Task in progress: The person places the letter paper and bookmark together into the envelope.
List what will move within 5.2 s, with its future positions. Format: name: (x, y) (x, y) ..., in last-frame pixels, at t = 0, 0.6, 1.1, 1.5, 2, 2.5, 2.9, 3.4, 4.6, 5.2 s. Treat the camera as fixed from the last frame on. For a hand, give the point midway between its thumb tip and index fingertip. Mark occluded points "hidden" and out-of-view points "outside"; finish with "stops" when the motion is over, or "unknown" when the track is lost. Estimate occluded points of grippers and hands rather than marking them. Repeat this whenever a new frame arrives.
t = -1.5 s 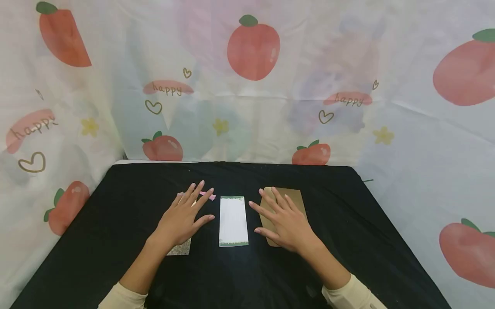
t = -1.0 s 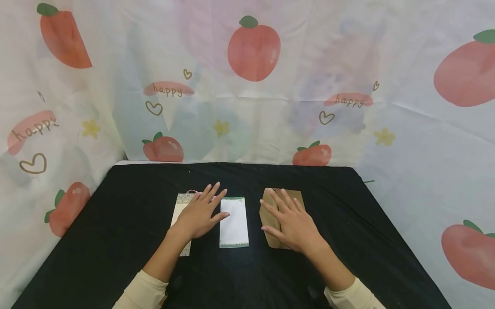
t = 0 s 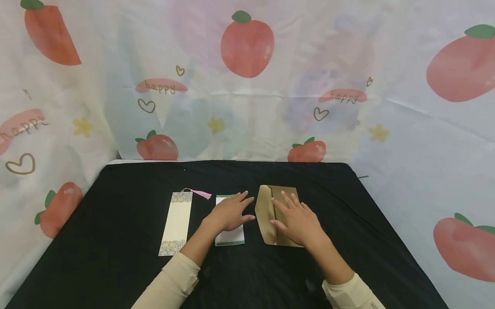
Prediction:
left hand: (262, 208) (270, 212) (274, 215) stops

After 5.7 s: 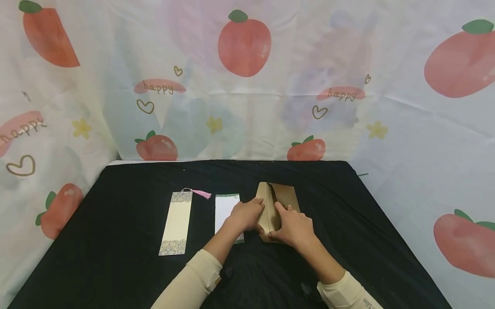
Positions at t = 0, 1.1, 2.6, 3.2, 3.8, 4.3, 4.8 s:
left hand: (273, 219) (264, 214) (234, 213) (235, 220) (236, 218) (238, 216) (240, 211)

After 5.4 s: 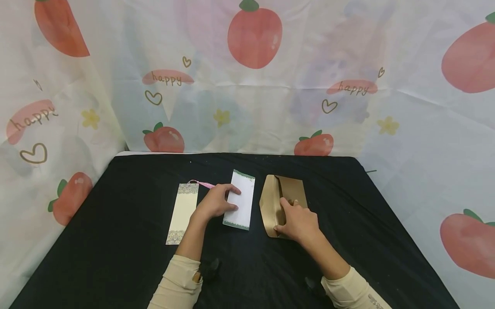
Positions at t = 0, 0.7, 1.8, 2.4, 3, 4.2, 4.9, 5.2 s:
white letter paper with green borders: (239, 200) (240, 200) (246, 200) (249, 199) (254, 200) (263, 198) stops
left hand: (247, 201) (247, 201) (254, 199) (257, 199) (261, 200) (269, 197) stops

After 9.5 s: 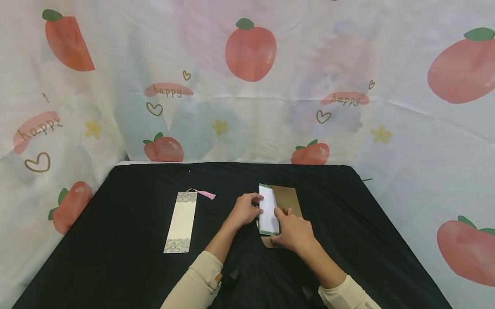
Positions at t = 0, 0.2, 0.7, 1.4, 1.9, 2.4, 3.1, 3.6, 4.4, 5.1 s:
left hand: (272, 204) (272, 204) (273, 205) (275, 206) (277, 207) (276, 208) (274, 206) (272, 206) (257, 208) (234, 203)

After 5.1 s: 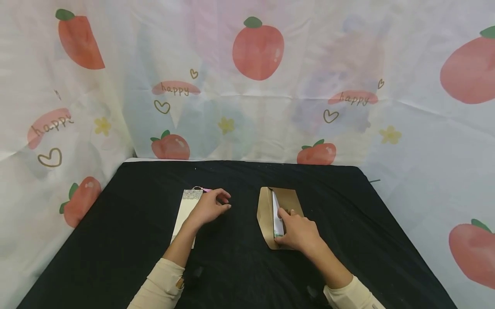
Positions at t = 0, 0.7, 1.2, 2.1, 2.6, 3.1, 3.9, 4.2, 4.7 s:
cream bookmark with pink tassel: (186, 217) (186, 217) (186, 217) (187, 218) (186, 217) (183, 213) (185, 202) (187, 201) (189, 199)
left hand: (239, 202) (205, 192) (192, 198) (197, 206) (198, 206) (190, 202) (193, 191) (195, 189) (196, 187)

